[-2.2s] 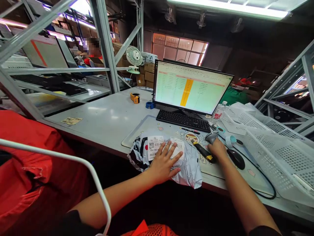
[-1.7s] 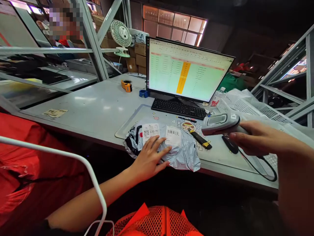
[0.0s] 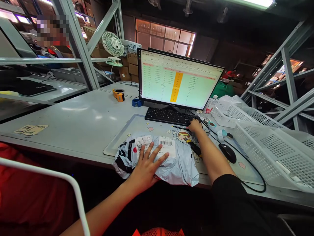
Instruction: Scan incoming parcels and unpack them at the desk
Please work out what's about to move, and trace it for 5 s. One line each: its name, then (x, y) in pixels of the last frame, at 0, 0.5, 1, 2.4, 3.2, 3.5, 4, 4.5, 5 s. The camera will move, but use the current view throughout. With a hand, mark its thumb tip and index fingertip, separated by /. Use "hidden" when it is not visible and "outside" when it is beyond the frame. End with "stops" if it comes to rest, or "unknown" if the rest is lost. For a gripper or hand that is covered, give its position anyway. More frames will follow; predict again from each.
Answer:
black and yellow utility knife: (195, 148) (195, 148) (194, 138) (201, 157) stops
white and red plastic mailer bag: (157, 159) (149, 146) (132, 132) (158, 159) (152, 159) (151, 158) (152, 163) (154, 169) (153, 161)
left hand: (159, 172)/(168, 154) (142, 155)/(150, 141) (126, 132)/(128, 141) (158, 154)/(161, 145) (154, 160)/(159, 151) (155, 163)/(154, 166) (155, 168)/(155, 168) (154, 180)/(157, 177) (153, 188)/(152, 183)
right hand: (189, 126)/(190, 123) (189, 128)/(188, 123) (198, 142)/(193, 134) (170, 143)/(167, 137) (165, 152)/(162, 143) (165, 155)/(161, 147) (157, 160)/(157, 138) (156, 170)/(154, 142) (170, 145)/(164, 140)

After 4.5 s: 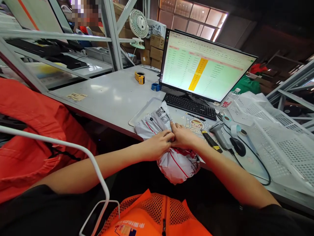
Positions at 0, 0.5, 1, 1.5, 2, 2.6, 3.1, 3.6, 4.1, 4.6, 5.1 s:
black and yellow utility knife: (211, 142) (211, 142) (211, 142) (211, 142) (211, 142) (211, 142) (208, 138) (181, 125) (194, 139) (203, 137) (205, 140)
white and red plastic mailer bag: (168, 142) (169, 136) (166, 134) (167, 138) (165, 136) (164, 134) (166, 135) (166, 135) (165, 135) (166, 135) (164, 136)
left hand: (168, 149)/(171, 149) (168, 154)/(167, 151) (183, 153)/(177, 154) (157, 154)/(155, 161) (160, 140)/(164, 118) (162, 134)/(165, 122) (162, 137)/(162, 120) (162, 138)/(161, 117) (162, 138)/(165, 122) (168, 134)/(167, 134) (165, 137)/(165, 140)
right hand: (170, 144)/(170, 122) (184, 126)/(179, 122) (185, 116)/(183, 116) (182, 117)/(181, 113) (164, 141)/(167, 118) (175, 127)/(175, 129) (209, 139)/(211, 134) (189, 126)/(184, 121) (204, 139)/(196, 135) (204, 134)/(202, 128) (171, 130)/(170, 125)

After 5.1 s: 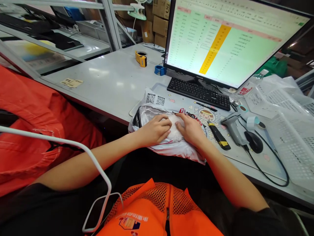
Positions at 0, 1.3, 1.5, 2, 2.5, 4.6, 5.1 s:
white and red plastic mailer bag: (168, 129) (165, 127) (165, 127) (170, 122) (174, 123) (177, 123) hidden
small crumpled white and pink box: hidden hidden hidden (179, 125) (179, 125) (121, 76) (181, 107)
left hand: (170, 132)/(170, 134) (166, 139)/(165, 137) (167, 140)/(169, 137) (172, 140)/(168, 139) (162, 133)/(163, 130) (111, 113)/(122, 89) unknown
right hand: (178, 123)/(176, 116) (176, 126)/(177, 129) (178, 127)/(178, 128) (197, 113)/(193, 108) (196, 111)/(196, 107) (198, 150)/(197, 142) unknown

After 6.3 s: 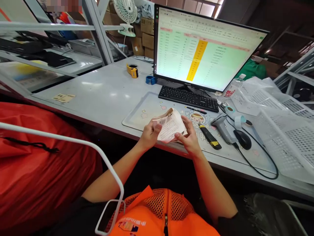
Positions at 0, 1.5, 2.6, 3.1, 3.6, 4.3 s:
small crumpled white and pink box: (170, 126) (174, 133) (214, 139) hidden hidden hidden
round pink and blue case in plastic wrap: hidden (167, 130) (148, 101) (171, 117) (181, 126) (177, 128)
left hand: (161, 123)/(163, 119) (168, 127)/(165, 134) (145, 107)/(140, 96) (167, 119)/(165, 113) (177, 128)/(175, 126) (171, 119)/(171, 121)
right hand: (174, 132)/(180, 116) (174, 131)/(171, 119) (233, 134)/(228, 129) unknown

